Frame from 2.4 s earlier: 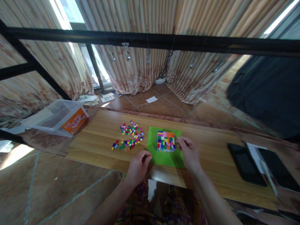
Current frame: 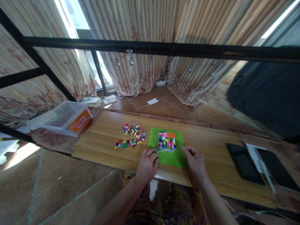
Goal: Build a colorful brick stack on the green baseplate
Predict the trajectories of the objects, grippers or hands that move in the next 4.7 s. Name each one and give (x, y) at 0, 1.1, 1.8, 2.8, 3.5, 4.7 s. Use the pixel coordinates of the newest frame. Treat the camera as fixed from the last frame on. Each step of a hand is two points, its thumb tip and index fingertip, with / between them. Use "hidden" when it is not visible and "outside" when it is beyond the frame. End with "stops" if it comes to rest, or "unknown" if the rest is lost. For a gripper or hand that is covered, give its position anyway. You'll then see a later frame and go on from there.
left hand: (157, 159)/(160, 158) (136, 159)/(139, 160) (136, 164)/(137, 165) (133, 154)/(134, 155) (149, 158)/(152, 159) (157, 140)/(159, 140)
right hand: (182, 147)/(182, 150) (173, 164)/(171, 160) (139, 159)/(139, 159) (136, 152)/(134, 152) (152, 160)/(147, 156) (166, 141)/(163, 139)

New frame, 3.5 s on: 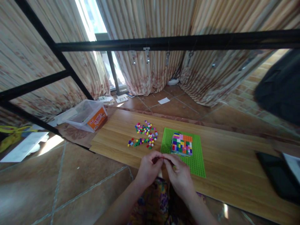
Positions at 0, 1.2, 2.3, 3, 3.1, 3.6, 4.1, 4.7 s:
small red brick: hidden hidden hidden hidden hidden (139, 131) (149, 137) (148, 150)
left hand: (163, 159)/(165, 160) (170, 141)/(173, 141) (171, 142)/(177, 141) (136, 126)/(135, 122) (136, 127)/(136, 121) (137, 132)/(140, 128) (151, 139)/(150, 132) (150, 151)/(150, 150)
right hand: (166, 161)/(161, 157) (181, 142)/(178, 140) (177, 139)/(173, 139) (183, 145)/(180, 142) (182, 147)/(179, 143) (173, 147)/(170, 144) (152, 139)/(150, 138) (148, 149)/(148, 151)

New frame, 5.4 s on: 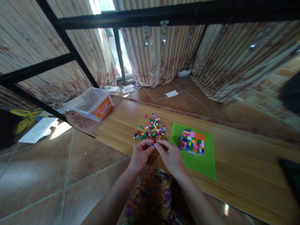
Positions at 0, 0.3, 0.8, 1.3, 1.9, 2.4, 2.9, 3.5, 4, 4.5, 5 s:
small orange brick: hidden hidden (160, 140) (164, 143) (189, 134) hidden hidden hidden hidden hidden hidden
left hand: (158, 147)/(155, 143) (160, 148)/(157, 147) (152, 144)/(155, 141) (151, 147)/(155, 141) (176, 145)/(181, 136) (179, 144)/(186, 135) (180, 145)/(187, 135) (180, 145)/(187, 136) (179, 145)/(187, 135) (154, 128)/(153, 120) (159, 122)/(159, 120)
right hand: (157, 144)/(155, 142) (157, 145)/(154, 145) (162, 141)/(158, 141) (165, 144)/(163, 138) (192, 135)/(187, 136) (191, 135)/(186, 137) (190, 136)/(186, 136) (192, 140)/(186, 136) (192, 140)/(184, 136) (205, 154)/(201, 148) (185, 153)/(181, 148)

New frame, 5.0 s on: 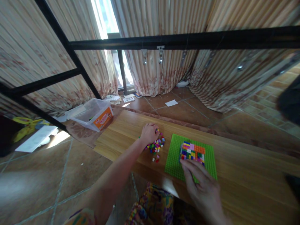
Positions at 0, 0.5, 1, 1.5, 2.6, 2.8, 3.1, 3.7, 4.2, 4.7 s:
left hand: (158, 132)/(159, 130) (147, 135)/(152, 133) (147, 140)/(152, 138) (153, 135)/(156, 134) (159, 151)/(156, 151) (158, 158)/(156, 158) (159, 160)/(157, 161) (160, 161)/(157, 164) (149, 155)/(151, 154) (146, 154)/(147, 150)
right hand: (185, 169)/(180, 163) (165, 140)/(163, 137) (163, 141)/(159, 141) (164, 135)/(160, 129) (155, 148)/(153, 150) (155, 154)/(154, 158) (157, 157)/(156, 160) (157, 159)/(156, 163) (163, 156)/(161, 155) (167, 150)/(162, 146)

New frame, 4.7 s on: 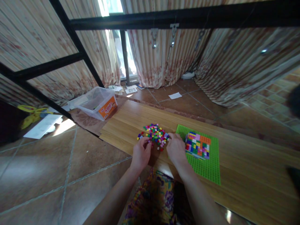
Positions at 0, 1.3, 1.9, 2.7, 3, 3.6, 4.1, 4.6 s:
small light blue brick: hidden (182, 151) (199, 161) (176, 163) (183, 165) (175, 152) (167, 146) (166, 162)
small lilac brick: hidden (154, 144) (162, 147) (153, 143) hidden hidden hidden hidden
small green brick: hidden hidden hidden hidden hidden hidden (161, 150) (165, 165)
left hand: (151, 143)/(151, 139) (156, 146)/(155, 143) (162, 150)/(163, 147) (151, 148)/(153, 146) (151, 136)/(153, 132) (154, 128)/(155, 129) (162, 153)/(160, 154) (167, 165)/(164, 165)
right hand: (171, 140)/(166, 136) (181, 152)/(180, 149) (200, 163)/(198, 158) (177, 165)/(174, 163) (185, 167)/(181, 164) (176, 153)/(172, 151) (168, 150)/(164, 148) (165, 161)/(163, 162)

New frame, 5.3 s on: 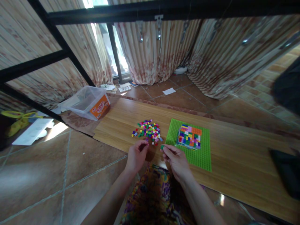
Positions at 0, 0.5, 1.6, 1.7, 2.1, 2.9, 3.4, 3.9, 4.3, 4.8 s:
small light blue brick: hidden hidden (136, 134) (136, 135) (145, 138) (168, 148) (172, 144) (175, 141) stops
left hand: (149, 145)/(149, 145) (144, 142)/(145, 140) (133, 137)/(136, 134) (135, 137)/(137, 135) (137, 138)/(139, 137) (167, 149)/(170, 149) (179, 143)/(183, 131) (175, 142)/(179, 133) (175, 142)/(178, 135) (176, 141)/(178, 136)
right hand: (163, 146)/(162, 146) (163, 145)/(162, 145) (160, 128)/(157, 128) (160, 128)/(158, 128) (166, 136)/(162, 136) (197, 136)/(195, 137) (191, 132)/(188, 132) (188, 128)/(188, 127) (186, 129)/(186, 127) (204, 133)/(200, 132)

